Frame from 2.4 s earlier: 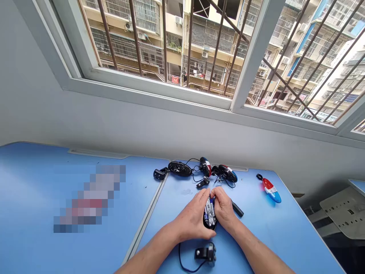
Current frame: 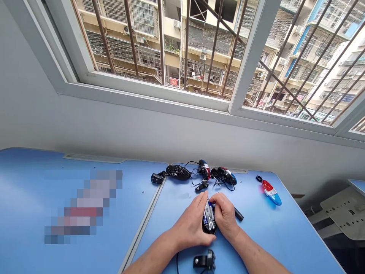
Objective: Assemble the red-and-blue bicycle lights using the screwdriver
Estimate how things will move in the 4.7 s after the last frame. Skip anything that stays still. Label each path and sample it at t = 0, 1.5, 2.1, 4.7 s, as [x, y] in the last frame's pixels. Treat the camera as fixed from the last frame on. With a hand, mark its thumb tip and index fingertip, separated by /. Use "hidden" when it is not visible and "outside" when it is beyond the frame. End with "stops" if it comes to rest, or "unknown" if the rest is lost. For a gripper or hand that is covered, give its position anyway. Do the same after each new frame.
black bicycle light base with batteries: [209, 217] [210, 221] [211, 221] [203, 210]
left hand: [210, 239]/[211, 191] [213, 242]/[217, 199] [214, 244]/[218, 200] [201, 218]/[201, 188]
right hand: [218, 204]/[210, 206] [217, 201]/[212, 207] [217, 200]/[214, 207] [263, 182]/[264, 179]

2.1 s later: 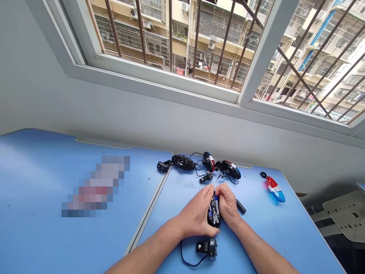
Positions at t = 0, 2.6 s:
black bicycle light base with batteries: [214, 211] [205, 200]
red-and-blue light cover: [275, 190] [272, 183]
left hand: [216, 232]/[221, 192] [203, 207]/[205, 179]
right hand: [221, 192]/[217, 198] [266, 178]/[268, 175]

